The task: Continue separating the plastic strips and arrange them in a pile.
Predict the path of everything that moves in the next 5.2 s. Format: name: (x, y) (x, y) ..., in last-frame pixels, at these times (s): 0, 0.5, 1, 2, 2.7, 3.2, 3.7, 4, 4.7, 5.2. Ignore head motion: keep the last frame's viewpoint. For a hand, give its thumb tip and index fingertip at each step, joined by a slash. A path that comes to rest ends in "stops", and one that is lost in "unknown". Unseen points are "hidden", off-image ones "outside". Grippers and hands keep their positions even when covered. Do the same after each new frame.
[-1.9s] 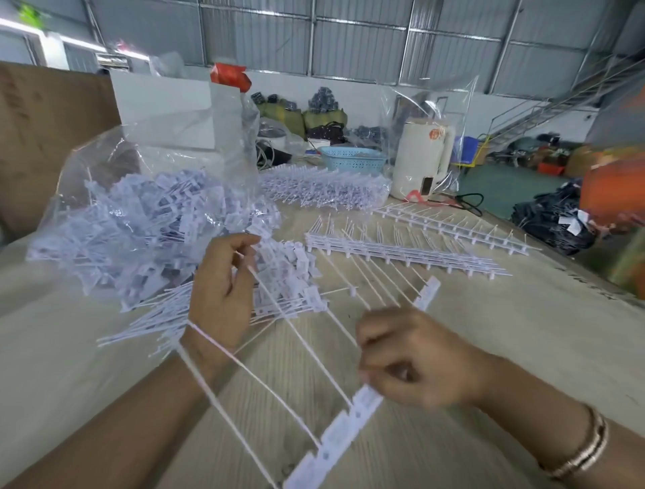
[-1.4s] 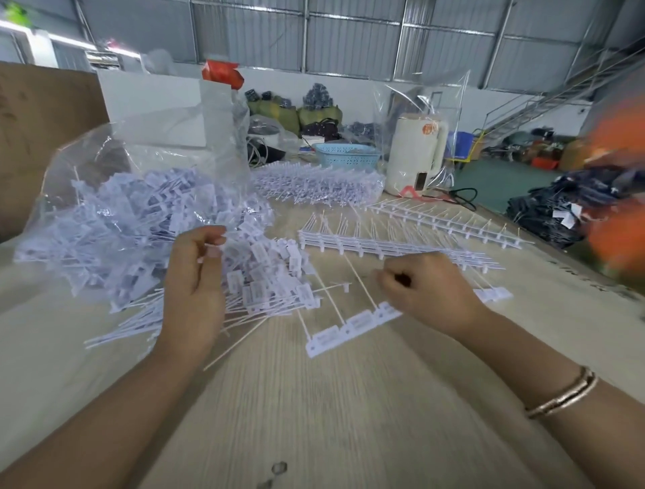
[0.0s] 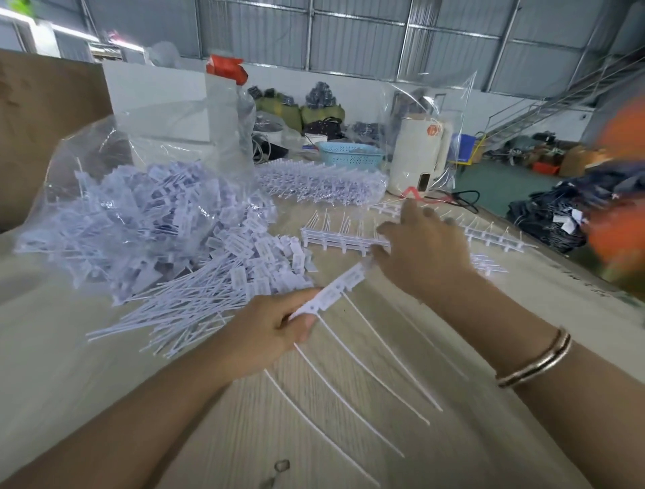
white plastic strip of tag ties: (348, 282) (384, 295) (414, 316) (420, 315) (414, 317) (436, 312) (404, 311) (402, 316) (412, 313) (389, 314)
left hand: (312, 312)/(340, 293) (302, 305)/(312, 291) (313, 308)/(325, 292) (310, 308)/(310, 298) (334, 312)/(313, 314) (316, 306)/(302, 296) (314, 304)/(310, 315) (326, 314)/(308, 320) (326, 298)/(321, 313) (322, 314)/(306, 319)
right hand: (370, 241)/(379, 231) (368, 297)/(347, 274) (318, 326)/(323, 301) (322, 319)/(330, 294) (331, 315)/(331, 309) (341, 316)/(345, 299) (343, 323)/(341, 302) (328, 318)/(328, 308) (318, 320)/(324, 298) (327, 316)/(329, 307)

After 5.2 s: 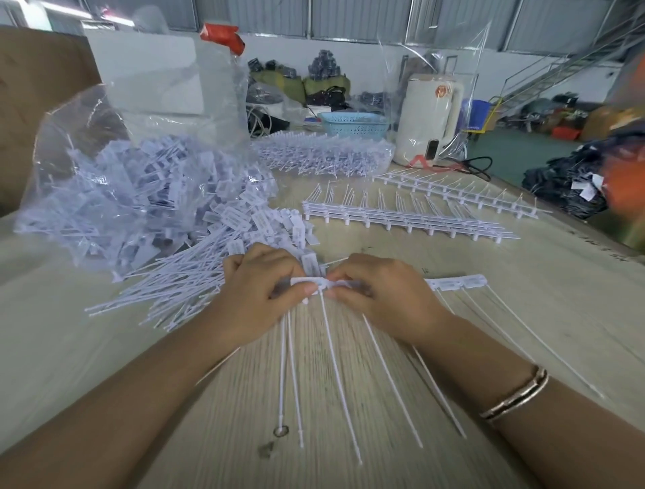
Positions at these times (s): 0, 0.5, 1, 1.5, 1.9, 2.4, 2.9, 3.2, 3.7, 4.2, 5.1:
white plastic strip of tag ties: (388, 284) (433, 280) (374, 288) (425, 281) (388, 287) (374, 289) (389, 282) (355, 283) (369, 288) (356, 285) (397, 275)
left hand: (316, 285)/(302, 292) (304, 280)/(295, 276) (317, 285)/(309, 295) (298, 278)/(289, 283) (323, 276)/(322, 287) (317, 288)/(305, 293) (298, 268)/(306, 265) (322, 283)/(316, 292) (319, 287)/(305, 289) (302, 254)/(311, 259) (303, 284)/(297, 289)
right hand: (323, 288)/(326, 279) (352, 281)/(353, 266) (336, 296)/(335, 282) (363, 261)/(361, 265) (309, 297)/(312, 272) (328, 289)/(329, 288) (335, 293)/(337, 272) (319, 302)/(322, 272) (330, 283)/(328, 285) (323, 292)/(329, 271) (362, 266)/(358, 269)

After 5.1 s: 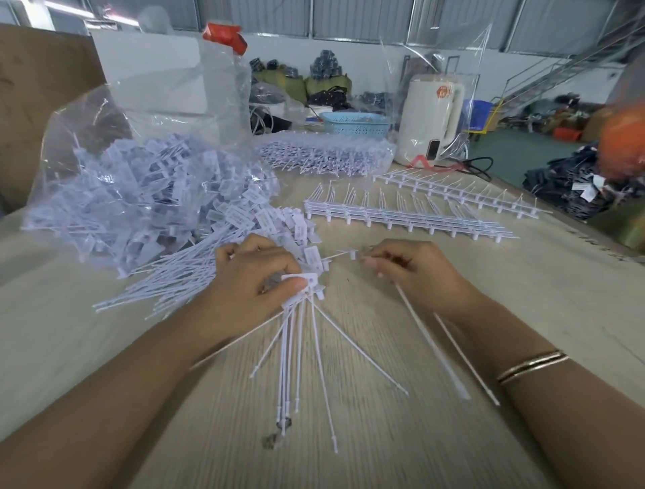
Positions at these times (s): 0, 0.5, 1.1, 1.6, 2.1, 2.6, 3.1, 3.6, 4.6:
white plastic strip of tag ties: (398, 272) (348, 285) (381, 258) hidden hidden hidden hidden hidden hidden
bunch of separated white tag ties: (296, 328) (296, 328) (296, 328) (296, 328) (288, 313) (283, 213) (264, 250) (259, 249) (259, 249)
left hand: (306, 280)/(300, 285) (334, 278)/(319, 297) (309, 269)/(298, 275) (295, 239)/(256, 288) (322, 312)/(282, 301) (271, 236)/(274, 207) (267, 269)/(248, 214) (285, 289)/(247, 221) (336, 313)/(350, 280)
right hand: (363, 263)/(360, 266) (320, 302)/(327, 271) (368, 255)/(364, 260) (348, 246)/(355, 266) (335, 315)/(302, 320) (420, 237)/(391, 228) (358, 277)/(341, 257) (313, 297)/(297, 267) (346, 275)/(329, 254)

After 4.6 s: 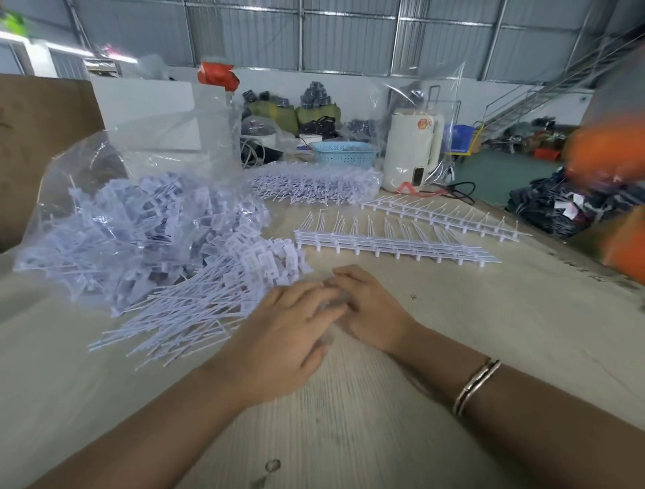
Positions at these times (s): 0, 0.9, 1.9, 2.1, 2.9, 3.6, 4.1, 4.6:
white plastic strip of tag ties: hidden (401, 242) (411, 322) (358, 323) (366, 308) (402, 306) stops
left hand: (327, 346)/(340, 311) (379, 289)/(392, 285) (419, 301)/(419, 314) (367, 311)/(378, 314) (308, 315)/(319, 299) (313, 326)/(321, 309) (309, 332)/(306, 334) (305, 333)/(308, 329)
right hand: (336, 305)/(320, 284) (378, 247)/(377, 244) (358, 238)/(362, 246) (356, 237)/(369, 254) (351, 289)/(350, 301) (314, 327)/(310, 298) (315, 326)/(317, 320) (311, 324)/(304, 316)

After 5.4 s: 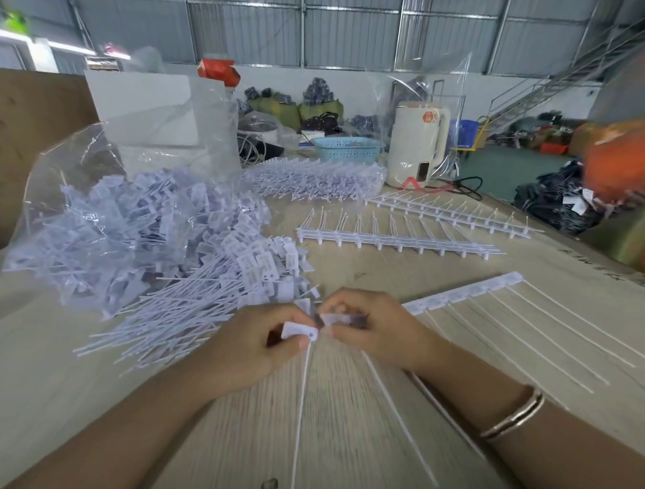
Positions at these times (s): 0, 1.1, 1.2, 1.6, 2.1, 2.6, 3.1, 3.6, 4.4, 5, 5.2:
white plastic strip of tag ties: (423, 305) (405, 306) (407, 308) (413, 304) (417, 294) (401, 303) (398, 309) (402, 315) (418, 304) (400, 309) (388, 301)
left hand: (306, 336)/(315, 332) (315, 316)/(303, 331) (316, 323)/(306, 330) (321, 329)/(312, 333) (301, 317)/(304, 333) (316, 309)/(309, 319) (302, 311)/(296, 324) (316, 322)/(300, 330) (295, 313)/(288, 327) (322, 313)/(316, 321) (305, 304)/(298, 314)
right hand: (323, 330)/(321, 319) (318, 324)/(323, 313) (316, 328)/(322, 317) (324, 330)/(320, 331) (336, 306)/(317, 307) (306, 339)/(310, 303) (326, 324)/(317, 310) (313, 334)/(315, 321) (338, 311)/(326, 306) (303, 329)/(299, 290) (302, 325)/(299, 268)

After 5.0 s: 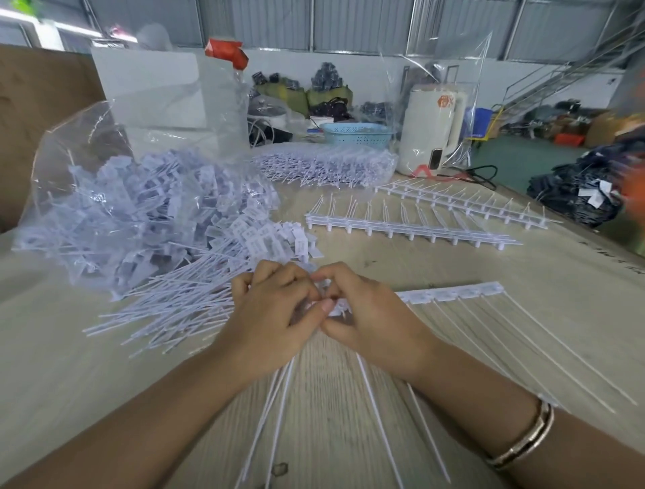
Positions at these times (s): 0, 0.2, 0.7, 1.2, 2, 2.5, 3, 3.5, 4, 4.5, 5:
white plastic strip of tag ties: (413, 297) (402, 289) (398, 302) (395, 307) (383, 311) (374, 314) (403, 300) (382, 302) (387, 305) (396, 300) (361, 301)
left hand: (333, 300)/(325, 308) (315, 290)/(307, 301) (309, 292)/(304, 308) (320, 300)/(302, 312) (311, 304)/(294, 327) (308, 309)/(305, 332) (307, 276)/(307, 277) (315, 287)/(307, 305) (321, 297)/(305, 312) (310, 287)/(301, 286) (308, 292)/(300, 303)
right hand: (312, 316)/(308, 276) (312, 311)/(309, 253) (322, 314)/(316, 293) (316, 307)/(321, 309) (323, 306)/(311, 314) (327, 308)/(308, 322) (307, 315)/(319, 281) (323, 309)/(327, 292) (320, 304)/(319, 307) (324, 316)/(321, 283) (335, 311)/(335, 292)

